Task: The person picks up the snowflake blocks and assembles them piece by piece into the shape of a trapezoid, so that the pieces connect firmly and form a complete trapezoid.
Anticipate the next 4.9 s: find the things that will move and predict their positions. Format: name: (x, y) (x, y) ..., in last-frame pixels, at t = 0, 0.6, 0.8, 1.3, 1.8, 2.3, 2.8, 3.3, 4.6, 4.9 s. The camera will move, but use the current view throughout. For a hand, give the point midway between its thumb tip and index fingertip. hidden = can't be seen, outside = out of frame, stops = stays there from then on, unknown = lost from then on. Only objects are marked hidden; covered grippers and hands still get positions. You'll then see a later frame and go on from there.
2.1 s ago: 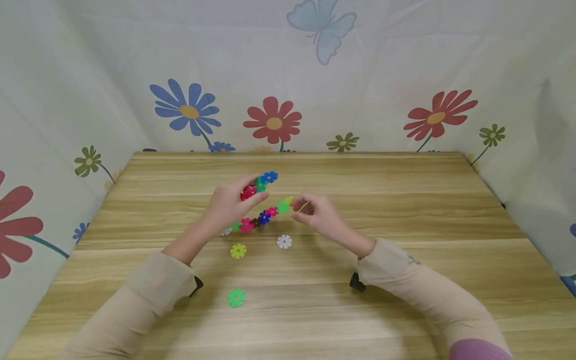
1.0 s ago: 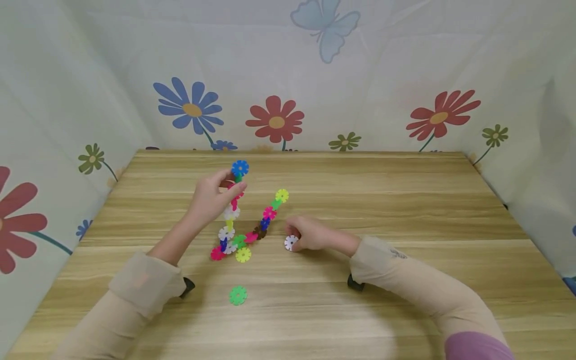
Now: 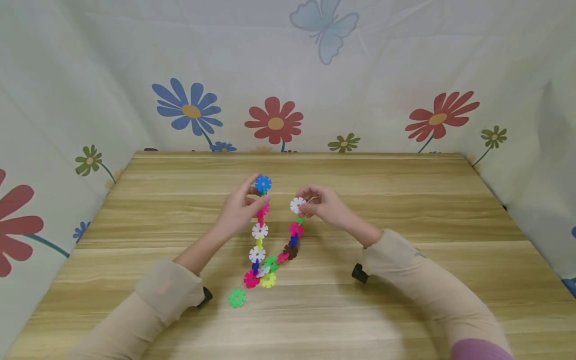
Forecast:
multicolored snowflake block assembly: (259, 231) (264, 234) (264, 234) (266, 233) (269, 233) (272, 234) (271, 232) (256, 223) (246, 221) (251, 224)
white snowflake block: (298, 205) (291, 191) (289, 191) (284, 196) (282, 194) (281, 193) (279, 189) (266, 183) (250, 182) (253, 184)
yellow snowflake block: (268, 280) (268, 280) (268, 280) (268, 280) (268, 280) (268, 280) (268, 280) (268, 280) (274, 283) (279, 270)
left hand: (262, 183) (269, 186) (270, 186) (270, 186) (270, 186) (270, 186) (270, 184) (257, 176) (241, 175) (244, 177)
right hand: (292, 203) (285, 189) (284, 190) (281, 195) (276, 196) (276, 196) (274, 192) (274, 204) (272, 279) (277, 264)

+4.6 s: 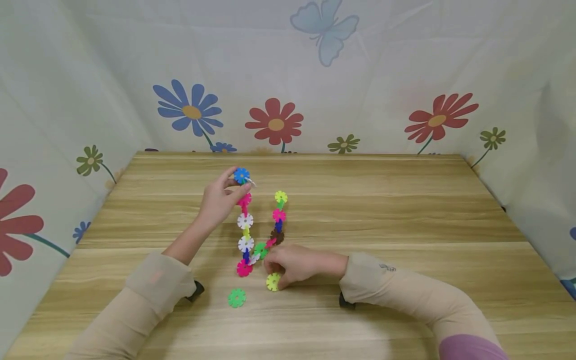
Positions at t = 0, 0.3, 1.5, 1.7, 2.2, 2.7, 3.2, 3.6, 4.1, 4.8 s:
multicolored snowflake block assembly: (246, 221) (250, 224) (261, 229) (261, 228) (261, 230) (262, 231) (265, 229) (258, 231) (240, 216) (233, 216)
white snowflake block: (250, 182) (253, 184) (266, 189) (266, 188) (268, 191) (271, 193) (271, 190) (266, 191) (239, 178) hidden
yellow snowflake block: (274, 282) (278, 269) (278, 200) (277, 199) (277, 200) (280, 202) (279, 199) (275, 200) (251, 183) (240, 185)
left hand: (241, 175) (244, 177) (255, 181) (255, 181) (257, 182) (261, 184) (263, 183) (265, 185) (237, 173) (227, 175)
right hand: (271, 278) (276, 263) (274, 199) (273, 198) (273, 198) (276, 200) (275, 197) (272, 197) (261, 219) (232, 289)

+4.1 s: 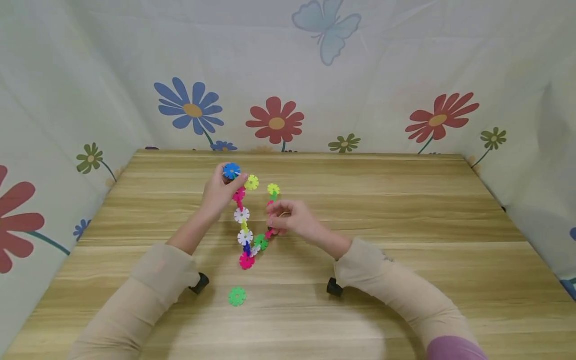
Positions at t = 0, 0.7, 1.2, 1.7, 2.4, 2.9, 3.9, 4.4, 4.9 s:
multicolored snowflake block assembly: (241, 215) (234, 215) (234, 215) (234, 215) (239, 221) (248, 228) (257, 229) (260, 231) (261, 232)
white snowflake block: (240, 177) hidden hidden hidden (236, 181) (249, 186) hidden hidden hidden
yellow snowflake block: (252, 182) (241, 184) (240, 184) (240, 184) (247, 189) (260, 194) (266, 196) (268, 198) (269, 199)
green snowflake block: (237, 296) (236, 297) (233, 302) (237, 301) (261, 263) (272, 213) (277, 202) stops
left hand: (238, 172) (228, 174) (227, 175) (226, 176) (235, 180) (246, 181) (253, 180) (255, 182) (255, 184)
right hand: (262, 218) (233, 287) (231, 300) (236, 299) (259, 260) (270, 212) (274, 204) stops

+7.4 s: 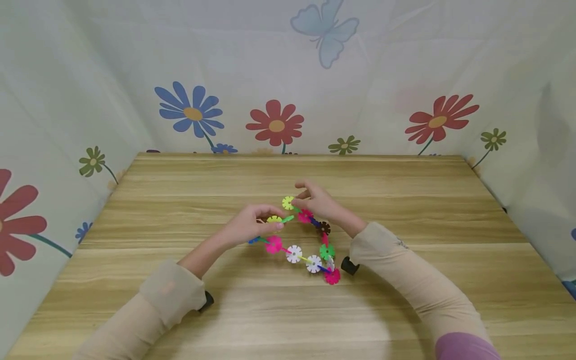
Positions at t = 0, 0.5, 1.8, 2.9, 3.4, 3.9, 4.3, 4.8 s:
multicolored snowflake block assembly: (293, 253) (293, 251) (286, 248) (289, 250) (290, 247) (283, 230) (280, 227) (287, 227)
yellow snowflake block: (275, 222) (272, 219) (265, 213) (269, 215) (268, 214) (256, 208) (253, 204) (259, 205)
green snowflake block: (288, 219) (287, 215) (278, 209) (281, 211) (280, 209) (265, 198) (261, 196) (267, 196)
left hand: (280, 220) (280, 217) (272, 210) (276, 211) (275, 209) (261, 199) (257, 197) (265, 203)
right hand: (287, 192) (282, 199) (284, 200) (282, 200) (282, 198) (296, 200) (300, 206) (307, 202)

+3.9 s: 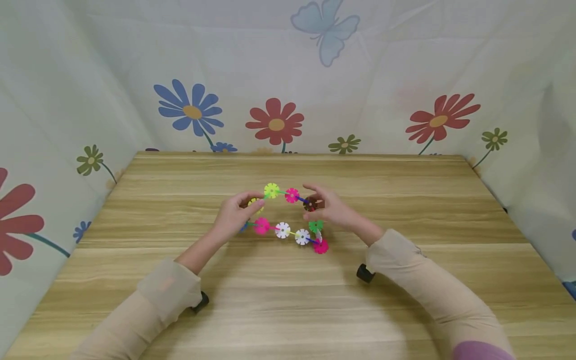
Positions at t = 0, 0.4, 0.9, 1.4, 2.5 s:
multicolored snowflake block assembly: (283, 230) (280, 227) (287, 226) (301, 217) (309, 217)
yellow snowflake block: (256, 207) (253, 204) (259, 204) (272, 201) (281, 205)
green snowflake block: (265, 197) (261, 196) (267, 195) (277, 193) (285, 198)
left hand: (261, 198) (257, 197) (265, 202) (275, 202) (281, 203)
right hand: (296, 200) (300, 206) (307, 202) (316, 197) (323, 200)

